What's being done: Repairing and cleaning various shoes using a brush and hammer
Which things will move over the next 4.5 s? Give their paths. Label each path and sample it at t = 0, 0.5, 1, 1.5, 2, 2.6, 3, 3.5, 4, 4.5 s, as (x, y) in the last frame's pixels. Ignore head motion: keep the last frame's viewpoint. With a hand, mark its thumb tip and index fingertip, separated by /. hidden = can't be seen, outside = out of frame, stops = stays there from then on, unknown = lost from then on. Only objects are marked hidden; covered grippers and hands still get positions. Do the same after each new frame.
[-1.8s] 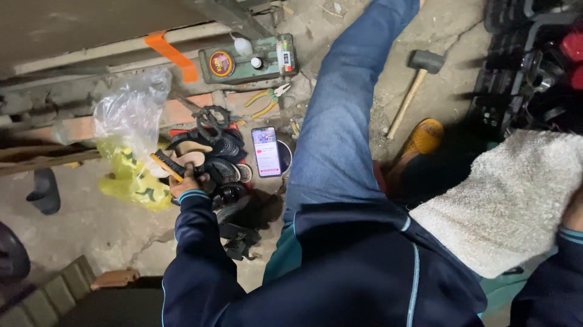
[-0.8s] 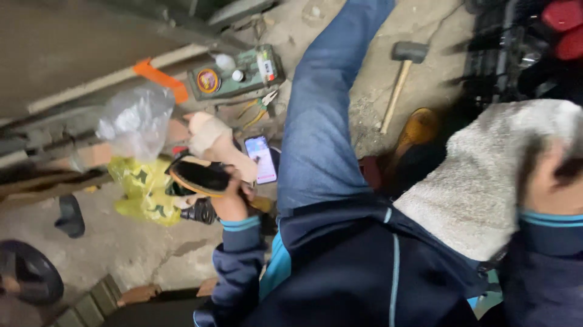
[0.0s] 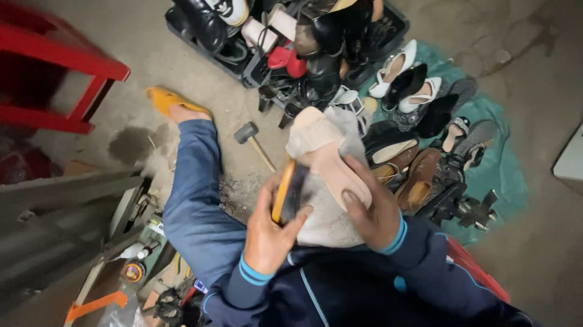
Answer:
wooden shoe brush: (289, 193) (341, 192) (339, 200) (340, 198) (340, 198) (331, 198) (324, 197) (305, 175) (330, 193) (293, 194)
pale pink heeled sandal: (328, 156) (319, 147) (317, 147) (318, 145) (319, 145) (312, 146) (307, 147) (317, 151) (319, 157) (348, 173)
left hand: (309, 211)/(282, 173) (335, 217)/(323, 188) (175, 267)/(167, 264) (211, 280)/(190, 294) (206, 281)/(189, 296) (150, 250)/(135, 250) (328, 215)/(303, 182) (314, 200)/(299, 175) (322, 209)/(316, 186) (303, 209)/(291, 181)
right hand: (349, 193)/(347, 162) (351, 193)/(348, 154) (348, 188)/(343, 156) (347, 187)/(348, 152) (347, 189)/(347, 151) (340, 190)/(339, 155) (332, 189)/(333, 158) (363, 187)/(358, 144) (375, 196)/(365, 142) (426, 169)/(381, 145)

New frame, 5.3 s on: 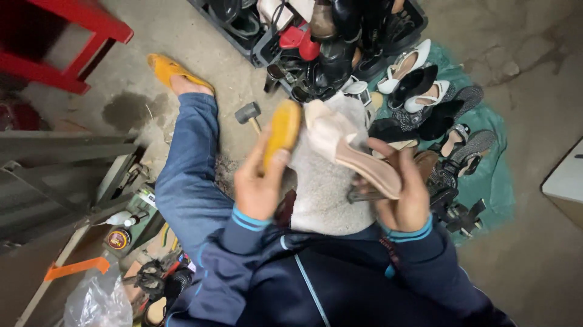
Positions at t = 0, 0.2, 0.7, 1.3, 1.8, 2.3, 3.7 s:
wooden shoe brush: (281, 136) (367, 196) (329, 192) (323, 167) (318, 169) (324, 191) (184, 197)
pale pink heeled sandal: (348, 148) (347, 143) (346, 145) (331, 142) (329, 139) (314, 152) (353, 43)
left hand: (289, 153)/(277, 127) (346, 211)/(344, 182) (325, 207)/(326, 175) (327, 176)/(319, 152) (318, 181)/(308, 154) (323, 222)/(316, 191) (200, 204)/(177, 200)
right hand: (407, 151)/(368, 140) (398, 157)/(366, 144) (364, 205)/(374, 152) (323, 223)/(345, 164) (341, 199)/(378, 152) (329, 205)/(365, 158) (370, 79)/(359, 68)

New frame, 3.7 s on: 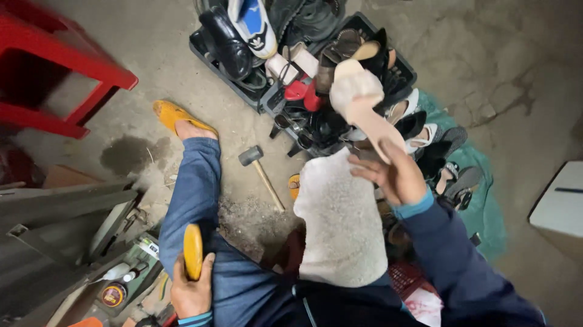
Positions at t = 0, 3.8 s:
wooden shoe brush: (193, 252) outside
pale pink heeled sandal: (366, 109) (279, 110)
left hand: (211, 258)/(186, 254) outside
right hand: (384, 141)/(368, 126) (333, 149)/(333, 148)

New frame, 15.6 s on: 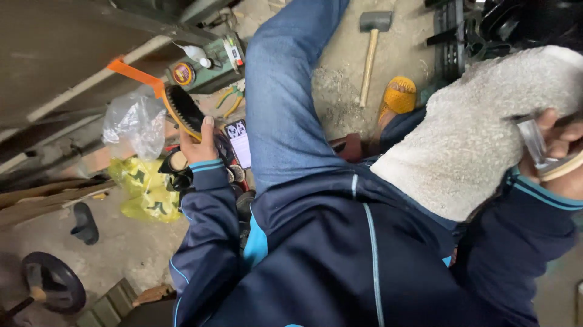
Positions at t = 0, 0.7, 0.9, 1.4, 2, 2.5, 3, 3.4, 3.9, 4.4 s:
wooden shoe brush: (183, 113) (266, 93) (313, 84) (393, 82) (505, 69) (503, 90) (454, 103) (459, 102) (479, 147) (529, 154)
pale pink heeled sandal: (560, 159) outside outside (483, 139) (503, 125) (537, 98) (491, 94) (492, 94) (519, 94) (516, 106)
left hand: (207, 120)/(194, 114) (244, 116)/(254, 77) (308, 123)/(300, 80) (391, 102)/(389, 54) (494, 92)/(511, 53) (489, 108)/(502, 68) (463, 110)/(446, 99) (470, 112)/(442, 104) (480, 153)/(473, 128) (490, 165)/(522, 128)
right hand: (565, 131)/(571, 121) outside outside (503, 163)/(530, 136) (510, 139)/(529, 115) (545, 137)/(559, 105) (448, 135)/(512, 106) (456, 139)/(513, 107) (560, 149)/(561, 104) (540, 151)/(534, 121)

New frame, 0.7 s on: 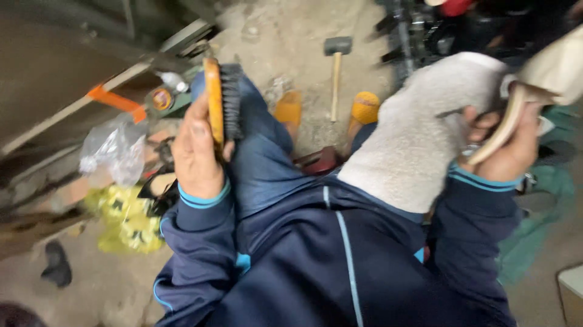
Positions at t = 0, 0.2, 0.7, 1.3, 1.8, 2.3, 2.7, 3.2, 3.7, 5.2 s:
wooden shoe brush: (220, 104) (264, 95) (335, 91) (431, 77) (429, 93) (396, 108) (399, 106) (416, 142) (455, 143) (423, 89)
pale pink heeled sandal: (528, 95) (542, 90) (424, 137) (442, 125) (459, 99) (423, 98) (424, 98) (444, 96) (450, 108) (465, 140)
left hand: (198, 123)/(211, 92) (261, 129)/(255, 94) (336, 108)/(329, 68) (425, 96)/(434, 63) (420, 108)/(425, 75) (403, 113)/(390, 106) (407, 114)/(387, 110) (417, 146)/(410, 127) (426, 156)/(444, 121) (411, 109)/(417, 76)
right hand: (534, 109)/(499, 104) (519, 125)/(503, 110) (443, 156)/(461, 132) (449, 137)/(461, 115) (469, 129)/(478, 104) (393, 136)/(442, 107) (400, 138)/(443, 108) (481, 138)/(479, 102) (474, 144)/(467, 120) (549, 179)/(514, 153)

